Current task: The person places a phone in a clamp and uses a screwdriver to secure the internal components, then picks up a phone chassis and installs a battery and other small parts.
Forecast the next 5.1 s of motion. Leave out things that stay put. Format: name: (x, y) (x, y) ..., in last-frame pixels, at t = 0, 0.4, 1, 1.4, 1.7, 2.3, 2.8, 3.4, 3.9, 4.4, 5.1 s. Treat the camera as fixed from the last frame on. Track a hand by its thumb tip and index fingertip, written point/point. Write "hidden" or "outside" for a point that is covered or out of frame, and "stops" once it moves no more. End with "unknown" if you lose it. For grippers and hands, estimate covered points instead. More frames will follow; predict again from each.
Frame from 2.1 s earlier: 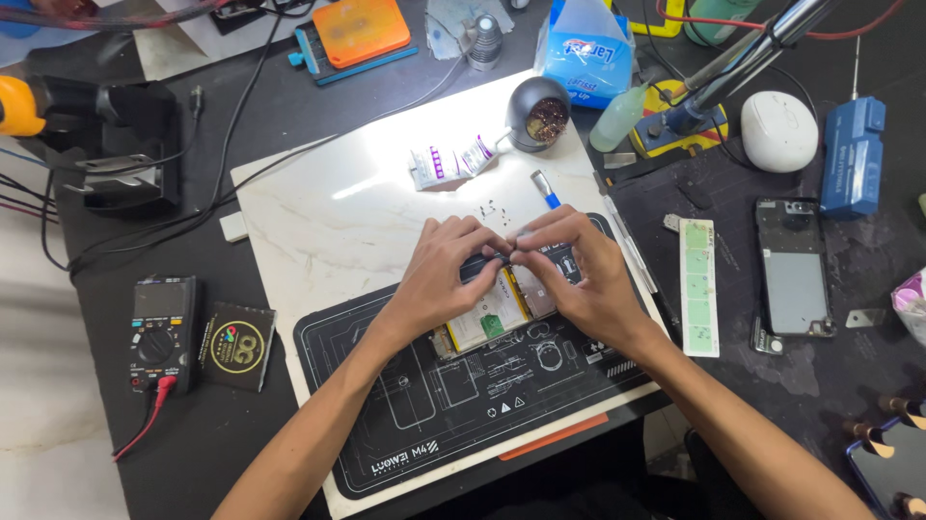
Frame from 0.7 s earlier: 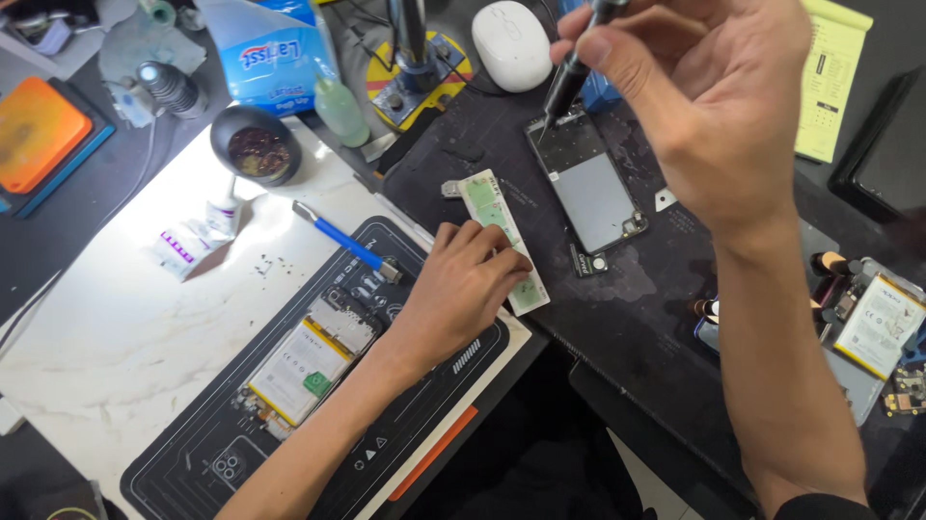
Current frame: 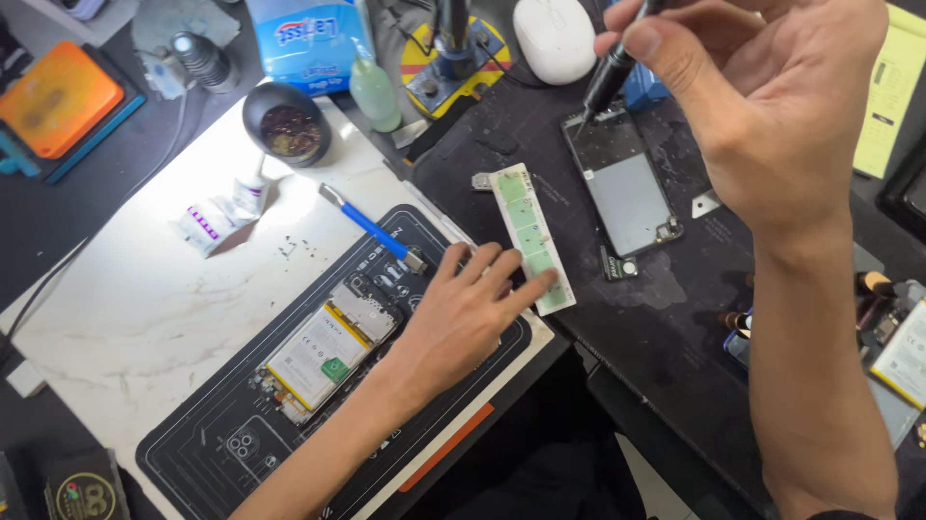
black precision screwdriver with silver cap: (613, 69) (582, 85) (354, 284) (338, 314) (365, 317) (366, 318) (359, 316) (361, 323) (347, 325) (339, 323) (338, 338)
opened phone with exposed battery: (324, 351) (324, 351) (321, 359) (301, 352) stops
left hand: (493, 302)/(546, 268) (497, 304)/(534, 255) (325, 358)/(311, 319) (343, 359)/(316, 318) (361, 365)/(316, 316) (360, 359)/(317, 315) (359, 361)/(317, 313) (357, 361)/(313, 313) (356, 357)/(312, 311) (350, 358)/(308, 312) (349, 360)/(319, 316)
right hand: (658, 62)/(675, 40) (607, 62)/(630, 33) (371, 280)/(372, 252) (355, 312)/(346, 292) (379, 320)/(372, 302) (382, 324)/(372, 309) (369, 327)/(362, 310) (369, 335)/(362, 316) (357, 357)/(351, 332) (359, 348)/(347, 325) (360, 361)/(348, 351)

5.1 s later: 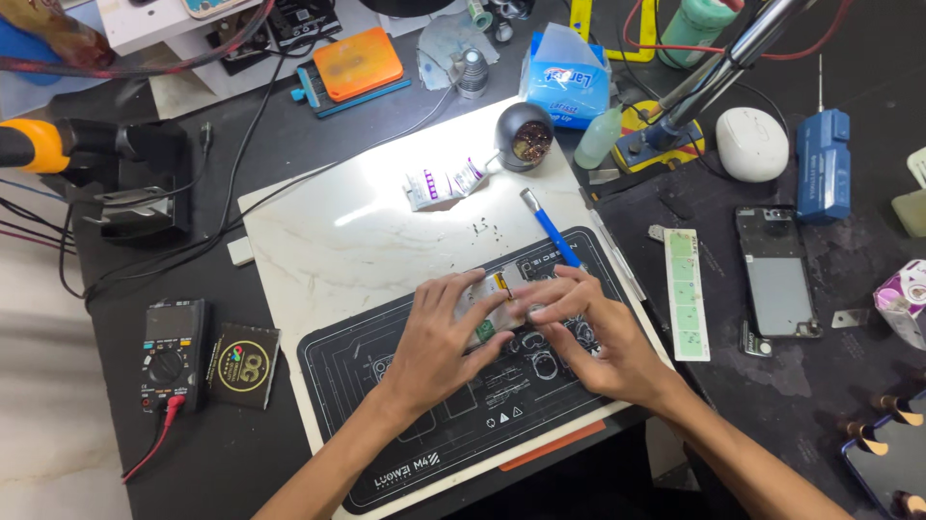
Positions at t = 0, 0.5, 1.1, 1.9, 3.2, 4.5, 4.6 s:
black precision screwdriver with silver cap: (532, 313) (560, 297) (802, 214) (618, 292) (605, 297) (573, 311) (577, 313)
left hand: (506, 341)/(501, 295) (536, 331)/(535, 308) (686, 333)/(692, 323) (469, 297)/(473, 280) (479, 293)/(482, 277) stops
right hand: (538, 340)/(544, 325) (571, 307)/(576, 288) (827, 210)/(890, 189) (634, 290)/(664, 267) (620, 298)/(649, 283) (577, 326)/(607, 314) (580, 327)/(602, 313)

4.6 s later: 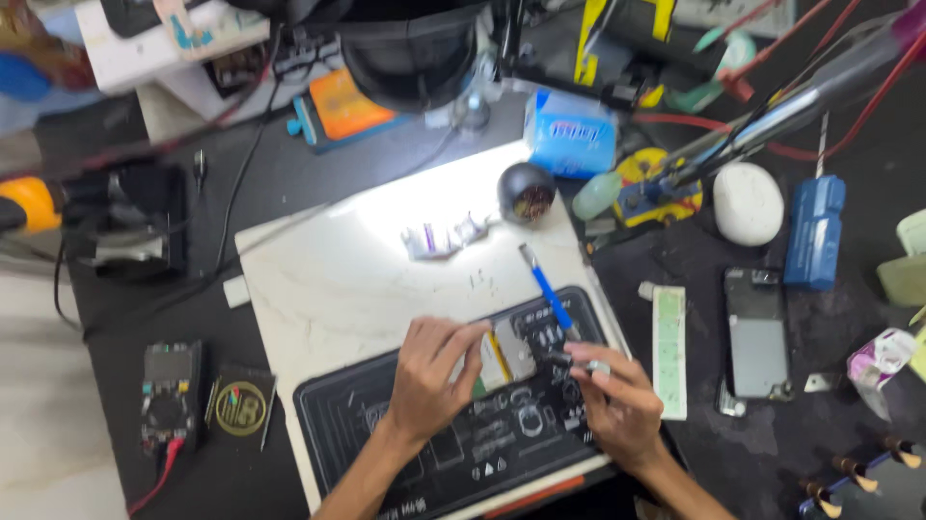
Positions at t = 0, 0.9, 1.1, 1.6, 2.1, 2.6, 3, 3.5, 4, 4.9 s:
black precision screwdriver with silver cap: (574, 363) (574, 377) (562, 367) (556, 350) (560, 352) (568, 353) (560, 364) (551, 355) (601, 348) (572, 360)
left hand: (479, 341)/(484, 325) (485, 350)/(491, 333) (484, 352)/(489, 338) (482, 357)/(489, 341) (484, 359)/(492, 343) (486, 359)/(493, 343) (487, 362)/(494, 344) (518, 370)/(519, 353) (544, 380)/(543, 353) (533, 386)/(534, 317)
right hand: (576, 375)/(600, 368) (571, 382)/(594, 380) (560, 377)/(588, 372) (566, 369)/(576, 354) (542, 375)/(554, 354) (556, 366)/(566, 349) (546, 382)/(564, 363) (556, 367)/(561, 350) (613, 358)/(629, 339) (586, 372)/(600, 355)

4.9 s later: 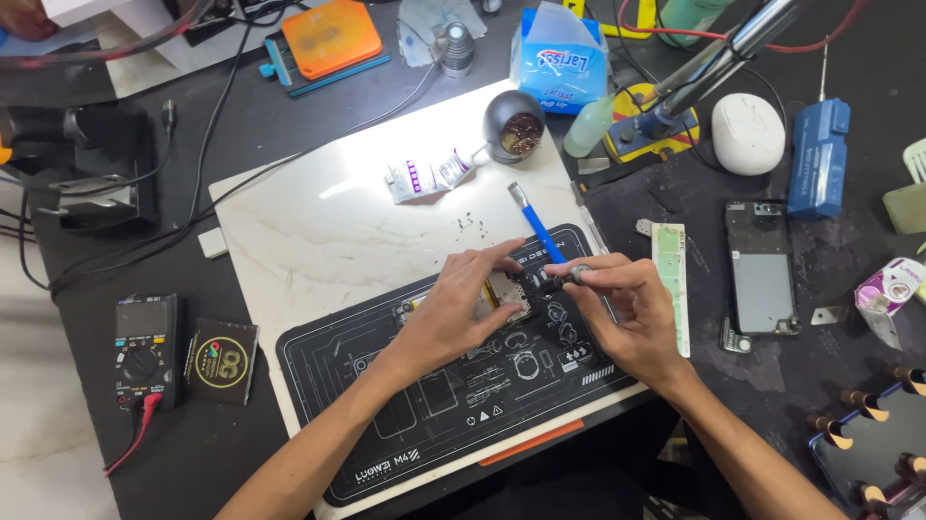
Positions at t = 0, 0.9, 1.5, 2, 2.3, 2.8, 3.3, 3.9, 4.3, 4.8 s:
left hand: (522, 311)/(521, 239) (523, 312)/(530, 269) (521, 305)/(529, 271) (489, 262)/(508, 235) (492, 258)/(506, 234) (424, 116)/(475, 106) outside outside outside (510, 253)/(513, 247)
right hand: (575, 293)/(587, 272) (568, 294)/(586, 270) (548, 306)/(567, 285) (553, 303)/(573, 274) (551, 305)/(572, 279) (555, 285)/(574, 268) (559, 298)/(583, 274) (554, 295)/(577, 273) (546, 308)/(570, 283) (560, 305)/(579, 284)

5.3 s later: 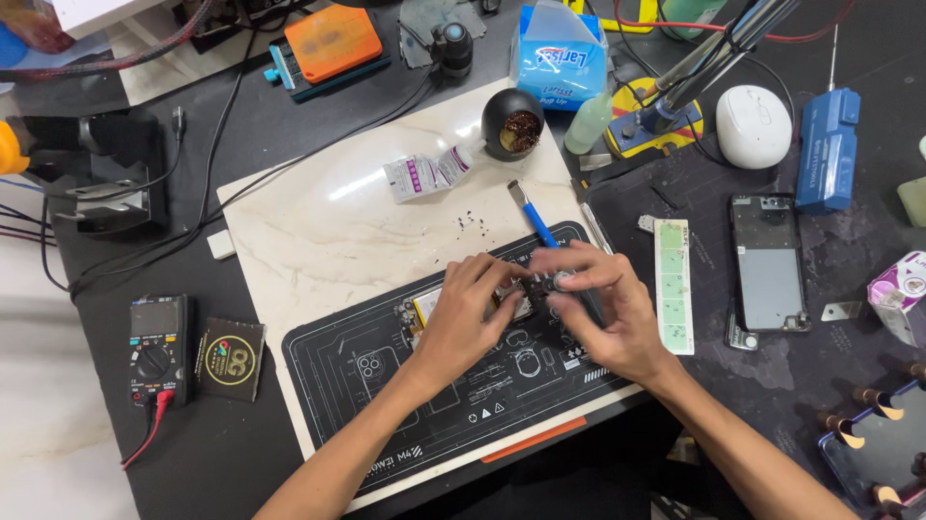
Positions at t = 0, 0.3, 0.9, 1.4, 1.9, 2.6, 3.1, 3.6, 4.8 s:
black precision screwdriver with silver cap: (550, 283) (551, 275) (550, 278) (550, 261) (550, 257) (617, 260) (753, 222) (593, 263) (552, 283)
left hand: (520, 298)/(523, 276) (519, 300)/(522, 279) (524, 307)/(523, 285) (511, 296)/(520, 274) (512, 296)/(521, 279) (591, 304)/(589, 300) (662, 297)/(679, 291) (503, 336)/(487, 280) (494, 357)/(489, 303)
right hand: (549, 305)/(565, 283) (552, 300)/(565, 278) (563, 283)/(569, 267) (557, 240)/(574, 223) (556, 233)/(570, 215) (628, 237)/(639, 215) (765, 200)/(792, 175) (607, 266)/(627, 248) (551, 291)/(566, 273)

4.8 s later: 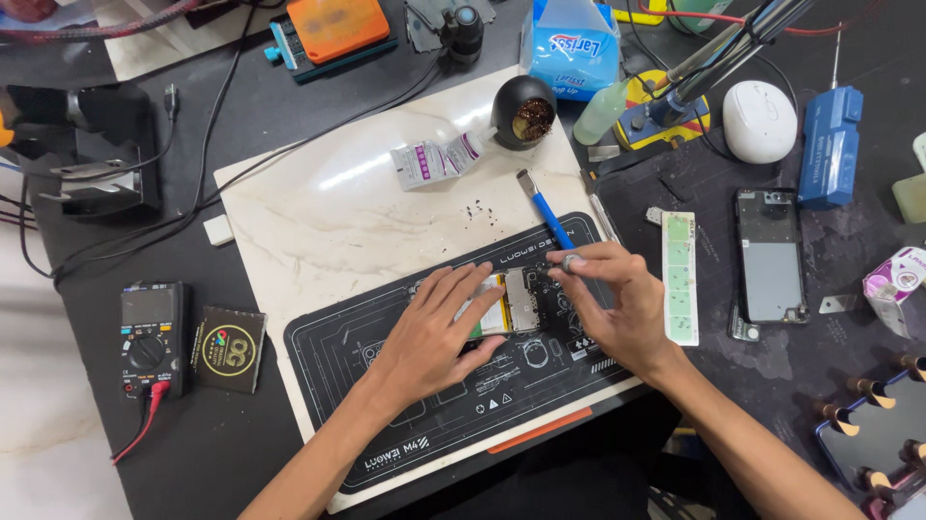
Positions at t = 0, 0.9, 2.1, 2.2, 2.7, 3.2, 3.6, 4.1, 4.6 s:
black precision screwdriver with silver cap: (564, 269) (564, 257) (562, 269) (565, 260) (605, 241) (709, 196) (747, 180) (799, 165) (736, 193)
left hand: (500, 343)/(497, 288) (501, 341)/(500, 286) (518, 316)/(517, 269) (524, 302)/(523, 260) (543, 277)/(546, 265) (529, 272)/(539, 265) (538, 263)/(545, 252) (678, 284)/(677, 273) (598, 278)/(586, 266)
right hand: (561, 277)/(580, 259) (561, 270)/(573, 252) (557, 276)/(578, 259) (566, 274)/(578, 257) (619, 245)/(641, 223) (725, 197)/(767, 173) (766, 180)/(817, 159) (818, 165)/(872, 156) (754, 186)/(799, 169)

